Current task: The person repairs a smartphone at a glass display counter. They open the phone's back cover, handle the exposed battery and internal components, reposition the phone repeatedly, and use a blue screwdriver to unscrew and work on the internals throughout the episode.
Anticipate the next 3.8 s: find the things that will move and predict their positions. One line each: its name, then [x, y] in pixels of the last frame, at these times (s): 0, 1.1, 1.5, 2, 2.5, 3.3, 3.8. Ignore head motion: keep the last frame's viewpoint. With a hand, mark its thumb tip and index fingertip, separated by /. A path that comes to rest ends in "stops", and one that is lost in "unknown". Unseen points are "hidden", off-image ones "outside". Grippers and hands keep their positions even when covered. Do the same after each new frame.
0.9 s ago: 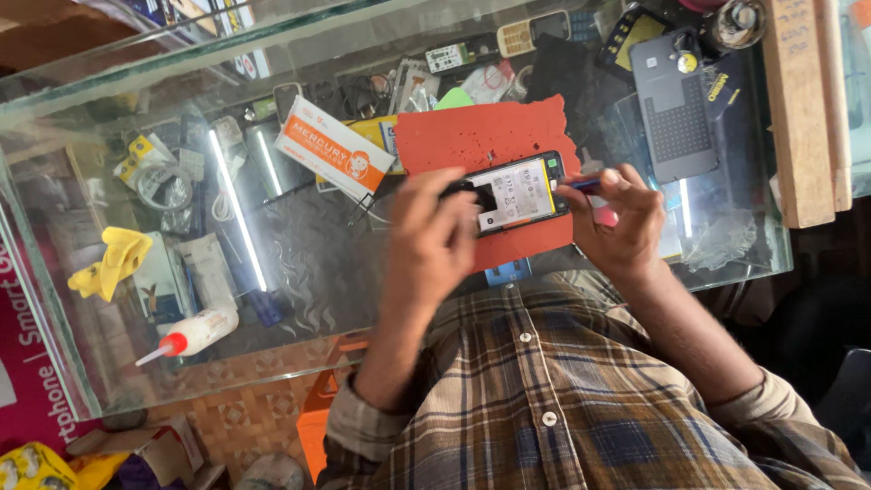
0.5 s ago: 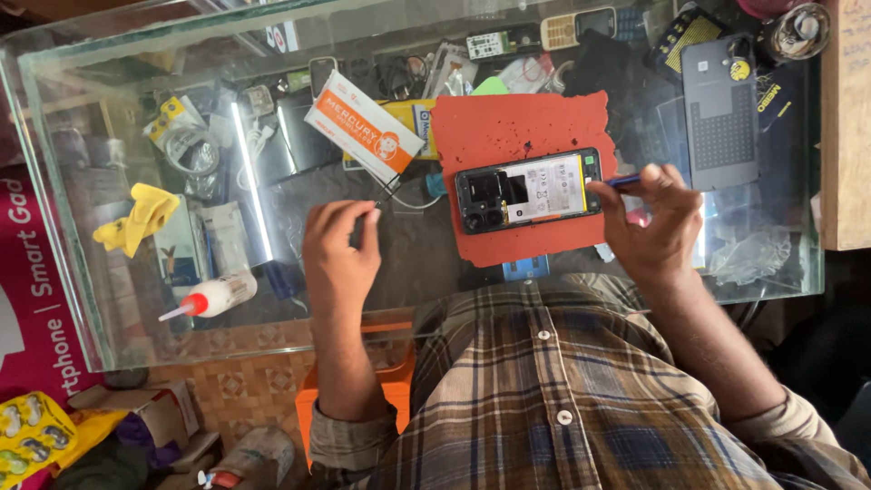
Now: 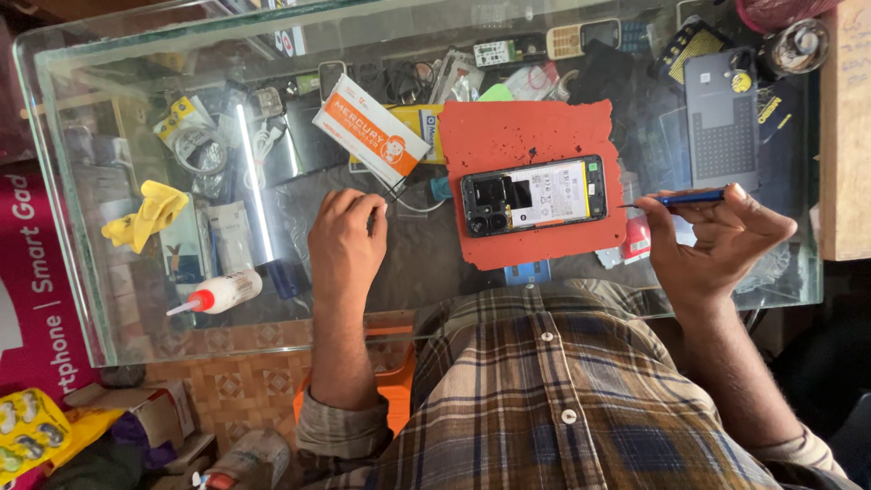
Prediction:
blue screwdriver: [679, 200] [674, 201] [613, 256] [605, 300] [598, 296] [614, 268] [615, 161]
left hand: [381, 209]/[378, 206] [374, 219]/[369, 206] [482, 256]/[476, 254] [545, 281]/[531, 273] [546, 261]/[542, 255] [571, 249]/[560, 245] [555, 190]/[585, 167]
right hand: [650, 208]/[726, 206] [643, 212]/[726, 206] [595, 261]/[673, 250] [645, 315]/[595, 286] [573, 289]/[624, 299] [595, 271]/[666, 276] [618, 167]/[649, 145]

